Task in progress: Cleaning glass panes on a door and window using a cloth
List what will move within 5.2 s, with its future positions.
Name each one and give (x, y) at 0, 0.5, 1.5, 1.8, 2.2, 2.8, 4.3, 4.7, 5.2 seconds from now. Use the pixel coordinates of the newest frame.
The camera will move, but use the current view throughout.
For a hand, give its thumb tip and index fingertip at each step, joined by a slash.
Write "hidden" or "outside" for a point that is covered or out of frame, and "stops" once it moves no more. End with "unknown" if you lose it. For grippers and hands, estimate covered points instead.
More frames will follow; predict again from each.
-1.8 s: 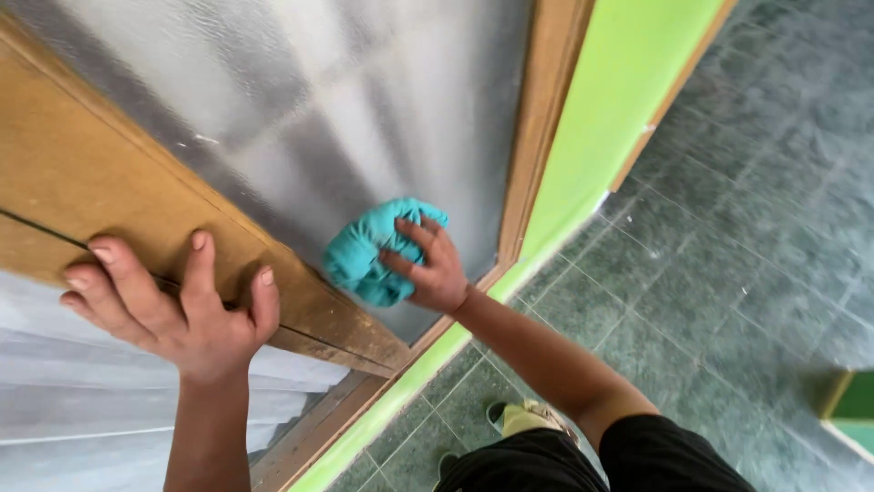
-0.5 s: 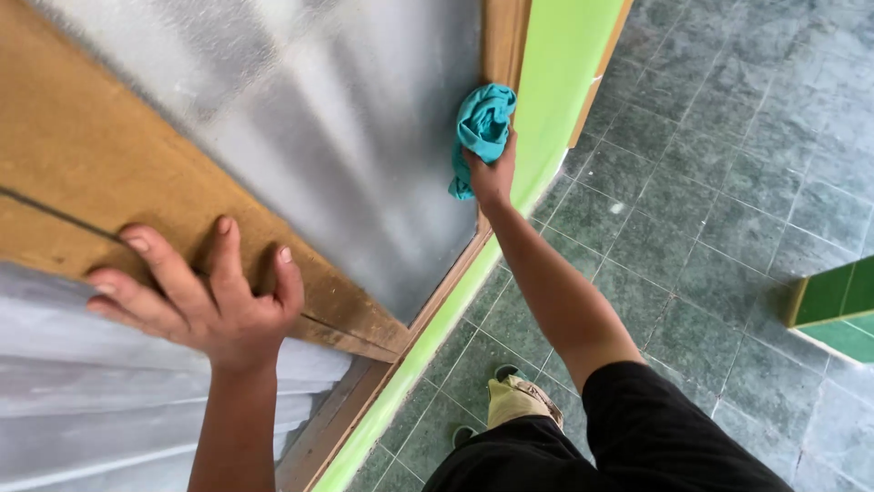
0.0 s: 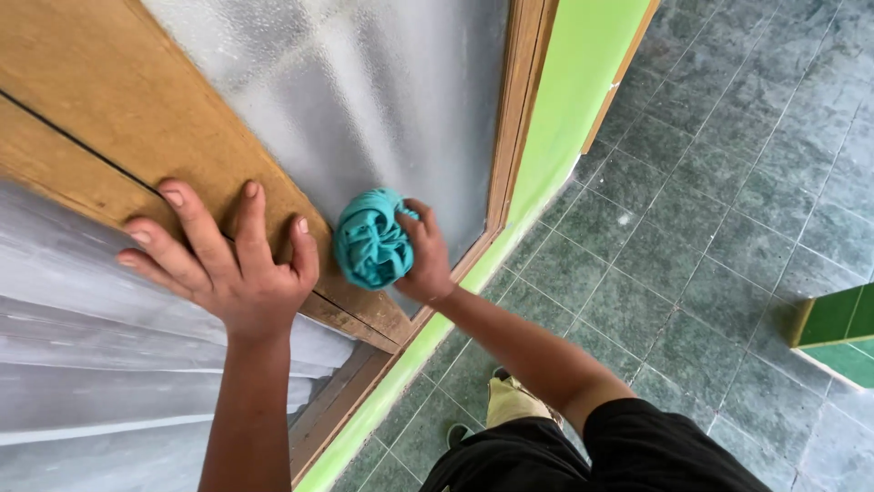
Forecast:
teal cleaning cloth: (373, 239) (490, 100) (467, 47) (338, 211) (442, 360) (246, 366) outside outside (195, 322)
left hand: (298, 220)/(257, 187) (311, 227)/(275, 196) (292, 246)/(252, 199) (308, 321)/(263, 282) outside/(273, 488) outside outside outside outside
right hand: (375, 253)/(398, 205) (467, 131)/(502, 100) (440, 74)/(482, 33) (338, 244)/(352, 201) (446, 379)/(440, 332) (255, 398)/(266, 342) outside outside (199, 342)/(207, 331)

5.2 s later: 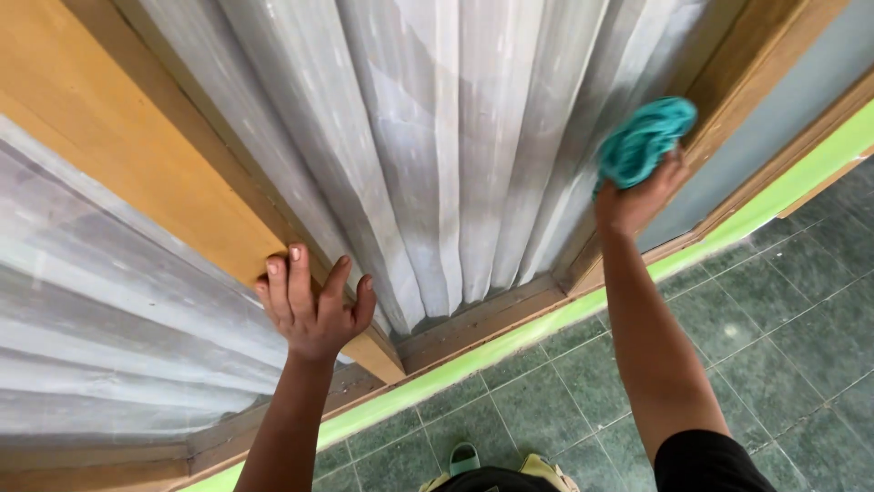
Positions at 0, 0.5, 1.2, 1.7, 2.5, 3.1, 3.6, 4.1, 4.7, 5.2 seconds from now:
teal cleaning cloth: (643, 141) (408, 259) (642, 139) (602, 291) (787, 262) (805, 85) (801, 132) outside outside (811, 120)
left hand: (371, 281)/(349, 263) (364, 275)/(346, 257) (421, 314)/(408, 300) (516, 335)/(506, 316) (676, 296)/(661, 272) (738, 194)/(725, 180) (756, 167)/(742, 149) (753, 173)/(735, 151) (762, 184)/(741, 160) (764, 187)/(745, 162)
right hand: (618, 162)/(656, 148) (399, 283)/(414, 265) (618, 177)/(660, 141) (613, 297)/(615, 279) (784, 269)/(816, 256) (782, 110)/(832, 79) (799, 149)/(816, 125) outside outside (797, 139)/(833, 111)

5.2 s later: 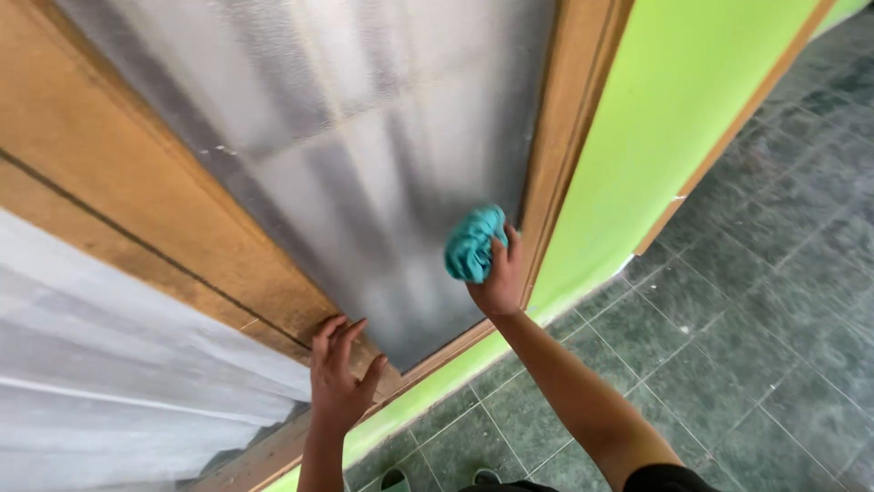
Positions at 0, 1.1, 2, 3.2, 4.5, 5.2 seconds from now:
teal cleaning cloth: (474, 243) (423, 317) (517, 199) (522, 368) (821, 343) outside
left hand: (380, 356)/(365, 324) (373, 352)/(357, 326) (362, 347)/(351, 319) (443, 379)/(436, 354) (772, 285)/(754, 284) (856, 209)/(851, 211)
right hand: (467, 265)/(491, 233) (430, 330)/(407, 320) (515, 226)/(534, 190) (535, 351)/(525, 350) outside outside

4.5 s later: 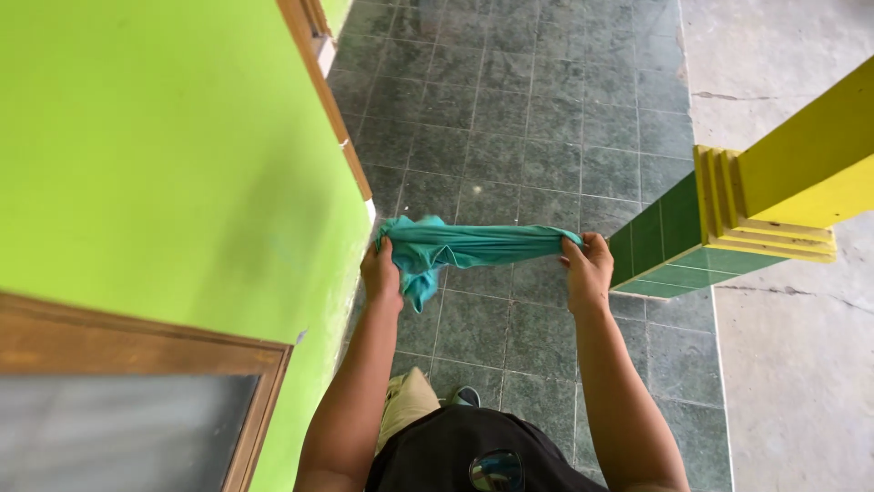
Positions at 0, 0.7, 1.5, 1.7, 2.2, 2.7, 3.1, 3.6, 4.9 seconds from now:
teal cleaning cloth: (451, 250) (479, 138) (493, 62) (502, 34) outside outside outside outside hidden
left hand: (390, 232)/(388, 231) (426, 101)/(425, 104) outside outside outside outside outside outside outside
right hand: (566, 238)/(573, 238) (569, 172)/(564, 178) (500, 81)/(499, 66) (528, 56)/(525, 55) outside outside outside outside unknown

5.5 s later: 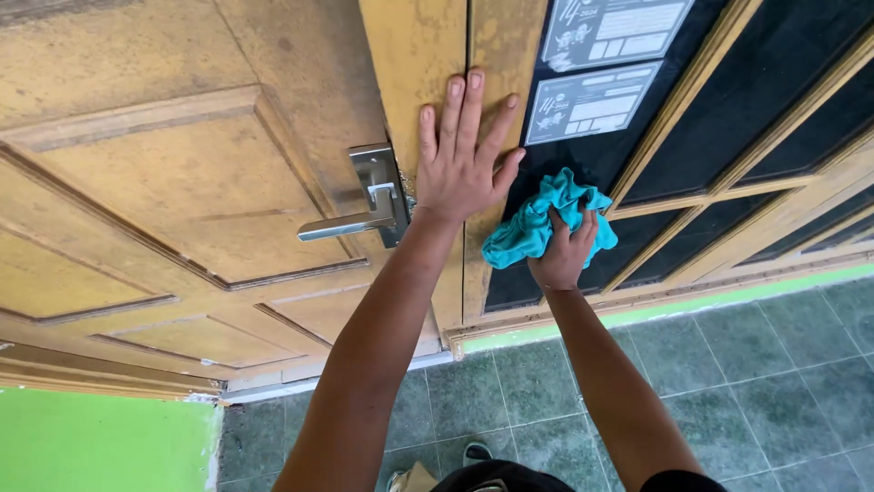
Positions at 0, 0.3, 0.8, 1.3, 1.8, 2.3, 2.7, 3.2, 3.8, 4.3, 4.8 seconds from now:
teal cleaning cloth: (546, 219) (594, 129) (559, 194) (574, 195) (699, 156) (597, 252) (639, 139) (568, 223) (592, 162) (625, 134) (576, 214)
right hand: (526, 231)/(552, 208) (560, 166)/(600, 126) (546, 217)/(568, 192) (550, 214)/(577, 186) (671, 176)/(723, 150) (599, 254)/(626, 231) (606, 167)/(663, 131) (542, 245)/(565, 216) (564, 177)/(590, 148) (575, 178)/(637, 132) (553, 230)/(584, 204)

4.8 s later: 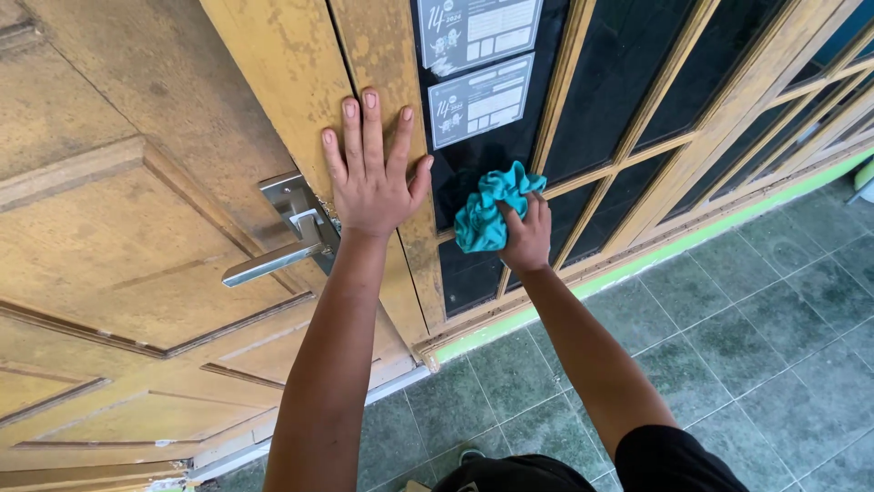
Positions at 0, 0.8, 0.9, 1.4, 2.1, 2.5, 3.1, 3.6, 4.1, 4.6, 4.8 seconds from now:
teal cleaning cloth: (494, 205) (483, 207) (491, 217) (554, 99) (495, 171) (453, 247) (460, 244) (581, 128) (582, 146) (564, 178) (577, 147)
right hand: (477, 224)/(499, 194) (467, 226)/(489, 191) (481, 230)/(500, 202) (538, 106)/(591, 76) (475, 194)/(507, 161) (466, 261)/(461, 237) (447, 267)/(456, 231) (577, 133)/(609, 114) (584, 157)/(610, 123) (574, 193)/(586, 157) (589, 146)/(601, 109)

